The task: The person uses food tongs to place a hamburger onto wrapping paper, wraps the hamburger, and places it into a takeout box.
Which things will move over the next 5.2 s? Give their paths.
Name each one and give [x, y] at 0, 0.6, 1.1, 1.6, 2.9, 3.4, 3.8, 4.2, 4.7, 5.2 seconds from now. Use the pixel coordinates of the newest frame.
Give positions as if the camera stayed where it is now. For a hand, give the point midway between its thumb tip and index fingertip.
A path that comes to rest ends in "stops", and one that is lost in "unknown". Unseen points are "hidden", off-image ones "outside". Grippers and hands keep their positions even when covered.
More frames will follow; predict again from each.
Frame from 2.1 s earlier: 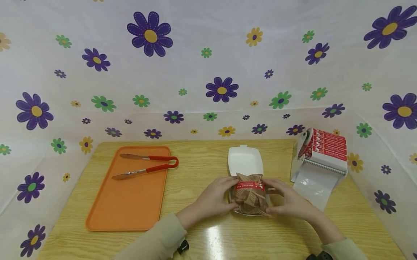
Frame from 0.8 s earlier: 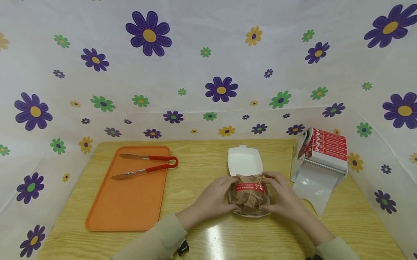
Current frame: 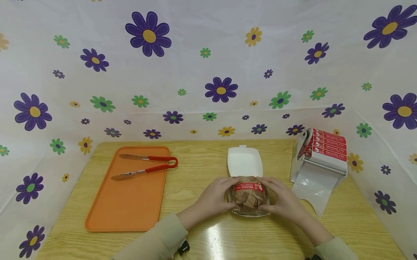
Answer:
left hand: [239, 190] [238, 190] [238, 192] [239, 194] [237, 185] [230, 173] [227, 166] [228, 167] [229, 164] [231, 164]
right hand: [258, 191] [258, 192] [258, 192] [257, 193] [264, 173] [264, 168] [261, 167] [259, 165] [261, 162] [264, 163]

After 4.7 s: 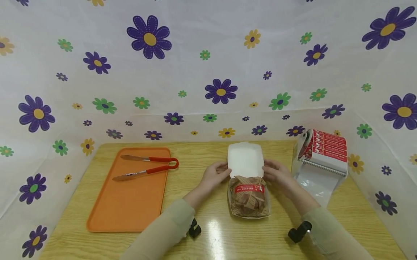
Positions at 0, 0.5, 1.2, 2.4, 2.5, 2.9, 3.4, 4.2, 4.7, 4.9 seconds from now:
red and white takeout box: [248, 181] [249, 183] [252, 194] [251, 200] [251, 200] [247, 192] [243, 187] [242, 185] stops
left hand: [229, 165] [232, 165] [234, 176] [240, 204] [240, 203] [237, 195] [238, 193] [237, 190] stops
right hand: [262, 163] [265, 163] [272, 173] [264, 207] [263, 206] [255, 197] [250, 195] [248, 191] [248, 189] [248, 187]

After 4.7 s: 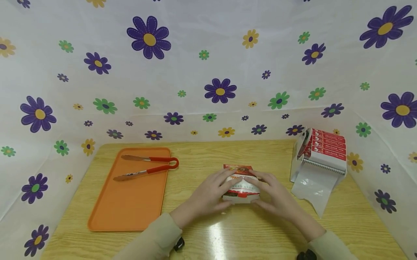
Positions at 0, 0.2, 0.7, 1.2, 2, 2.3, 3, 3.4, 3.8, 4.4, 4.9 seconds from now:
left hand: [238, 188] [238, 188] [237, 184] [238, 177] [238, 185] stops
right hand: [248, 188] [248, 186] [243, 185] [244, 178] [244, 174] [243, 176] [242, 180] [242, 181] [242, 183] [243, 185] [243, 187]

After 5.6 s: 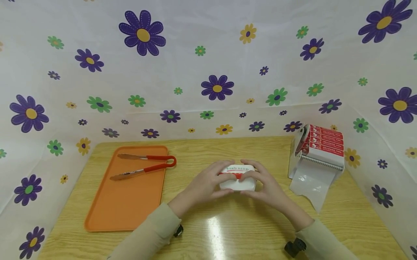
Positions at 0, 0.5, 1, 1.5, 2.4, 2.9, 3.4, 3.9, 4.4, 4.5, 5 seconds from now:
left hand: [235, 184] [236, 181] [236, 182] [236, 176] [236, 167] [235, 165] [235, 168] [233, 168] [232, 171] [233, 171] [235, 175]

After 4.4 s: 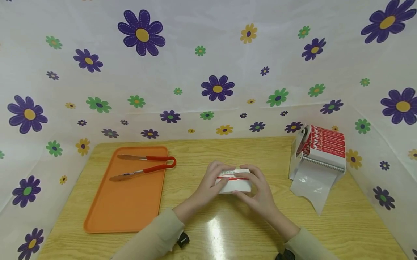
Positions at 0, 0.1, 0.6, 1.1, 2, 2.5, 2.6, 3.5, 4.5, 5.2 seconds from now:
left hand: [233, 172] [233, 172] [235, 176] [231, 182] [230, 184] [229, 187] [229, 188] [227, 191] stops
right hand: [235, 182] [235, 183] [235, 183] [236, 185] [236, 184] [237, 188] [237, 188] [238, 192] [237, 197] [232, 195]

